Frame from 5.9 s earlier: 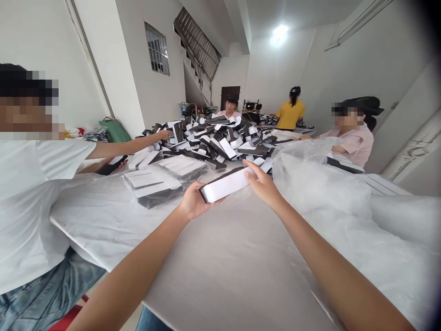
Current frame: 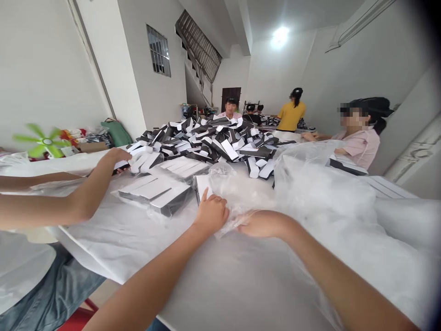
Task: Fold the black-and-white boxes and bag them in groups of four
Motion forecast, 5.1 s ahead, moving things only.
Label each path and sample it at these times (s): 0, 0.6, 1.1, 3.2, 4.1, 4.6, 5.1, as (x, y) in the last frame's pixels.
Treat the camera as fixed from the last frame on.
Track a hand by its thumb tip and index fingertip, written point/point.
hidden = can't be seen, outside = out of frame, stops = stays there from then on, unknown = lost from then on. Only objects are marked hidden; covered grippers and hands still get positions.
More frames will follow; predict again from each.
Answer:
black-and-white box: hidden (267, 168) (258, 165) (248, 157) (222, 185) (224, 179) (222, 180)
clear plastic bag: (238, 196) (231, 191) (229, 190) (226, 210) stops
left hand: (225, 206)/(227, 209) (248, 227)/(248, 218) (247, 229)/(249, 215) (237, 204)/(250, 198) (222, 189)/(231, 188) (229, 199)/(235, 191) (236, 208)/(240, 195)
right hand: (235, 230)/(235, 230) (250, 178)/(259, 169) (248, 173)/(256, 163) (275, 163)/(276, 150) (238, 199)/(238, 182) (236, 198)/(240, 175) (239, 194)/(238, 179)

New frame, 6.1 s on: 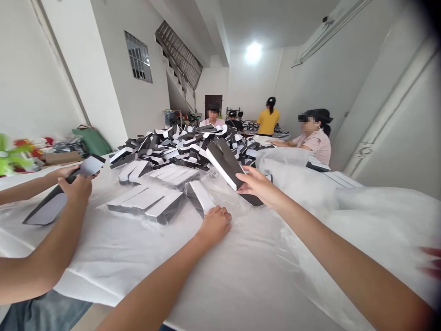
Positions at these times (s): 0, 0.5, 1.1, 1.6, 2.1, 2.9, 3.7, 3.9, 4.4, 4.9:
black-and-white box: (225, 164) (244, 224) (224, 202) (208, 191) (206, 197) stops
black-and-white box: (254, 197) (254, 197) (254, 197) (254, 197) (254, 197) (251, 193) (239, 182) (236, 183) (229, 191) (227, 187)
clear plastic bag: (219, 200) (199, 197) (221, 198) (213, 196) (208, 204) (214, 203) (223, 214) stops
left hand: (232, 225)/(233, 224) (212, 197)/(213, 202) (226, 208)/(233, 210) (224, 207)/(231, 210) (223, 226)/(232, 224) (231, 232)/(242, 231) (219, 194)/(234, 203) (209, 188)/(226, 201) (214, 193)/(235, 205) (214, 195)/(227, 199)
right hand: (237, 173)/(236, 167) (274, 238)/(263, 213) (237, 225)/(234, 212) (218, 213)/(216, 214) (241, 193)/(232, 187) (246, 197)/(243, 195) (232, 181)/(227, 183) (231, 185)/(224, 190) (226, 186)/(221, 189) (237, 180)/(227, 195)

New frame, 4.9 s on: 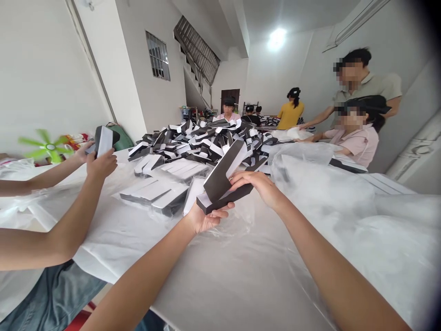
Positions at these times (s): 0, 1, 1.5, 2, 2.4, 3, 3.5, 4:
black-and-white box: (224, 181) (179, 207) (176, 206) (214, 183) (209, 174) (210, 171) (204, 172) (280, 245)
clear plastic bag: (224, 208) (224, 208) (224, 208) (224, 208) (224, 208) (224, 208) (224, 208) (218, 195)
left hand: (218, 191)/(232, 195) (222, 199)/(220, 185) (198, 190)/(208, 187) (221, 192)/(230, 198) (199, 175)/(215, 179) (210, 182)/(216, 173) (206, 179)/(213, 177) (223, 202)/(228, 204)
right hand: (243, 176)/(231, 192) (199, 217)/(185, 202) (154, 240)/(161, 194) (204, 178)/(204, 158) (210, 183)/(206, 170) (221, 179)/(219, 163) (216, 189)/(213, 167) (309, 253)/(284, 222)

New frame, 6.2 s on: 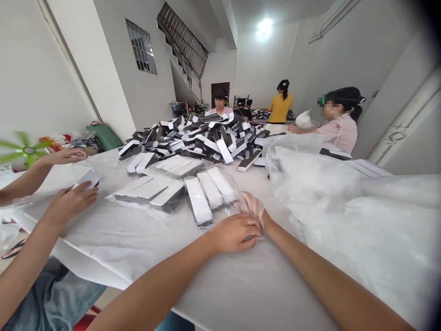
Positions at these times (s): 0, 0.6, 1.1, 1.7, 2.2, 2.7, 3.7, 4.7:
black-and-white box piece: (249, 160) (249, 160) (249, 160) (249, 160) (249, 161) (229, 153) (232, 192) (220, 186)
black-and-white box piece: hidden hidden hidden hidden hidden hidden (236, 168) (226, 164)
left hand: (260, 240)/(263, 242) (244, 236)/(258, 231) (247, 233)/(259, 230) (250, 233)/(256, 228) (241, 218)/(249, 204) (214, 179)/(224, 178) (237, 199)/(246, 195) (228, 194)/(233, 186)

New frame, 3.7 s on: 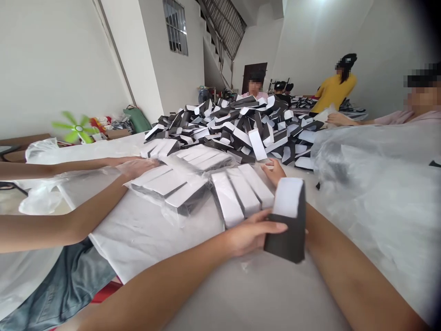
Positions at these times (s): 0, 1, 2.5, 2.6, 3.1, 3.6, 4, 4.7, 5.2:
black-and-white box piece: (287, 219) (274, 212) (286, 254) (280, 254) (279, 194) (277, 203) (282, 206) (279, 205) (273, 204)
black-and-white box piece: (270, 165) (260, 160) (268, 206) (272, 212) (265, 155) (282, 145) (303, 148) (288, 152) (268, 171)
left hand: (286, 225)/(297, 215) (272, 214)/(278, 199) (268, 207)/(284, 223) (266, 206)/(285, 221) (238, 179)/(262, 182) (271, 202)/(274, 191) (275, 206)/(277, 189) (274, 206)/(275, 190) (265, 200)/(261, 201)
right hand: (261, 164)/(267, 157) (272, 180)/(272, 178) (289, 182)/(272, 179) (289, 205)/(272, 200) (273, 179)/(272, 169) (293, 165)/(275, 159) (319, 183)/(286, 163) (299, 189)/(281, 166) (292, 212)/(277, 178)

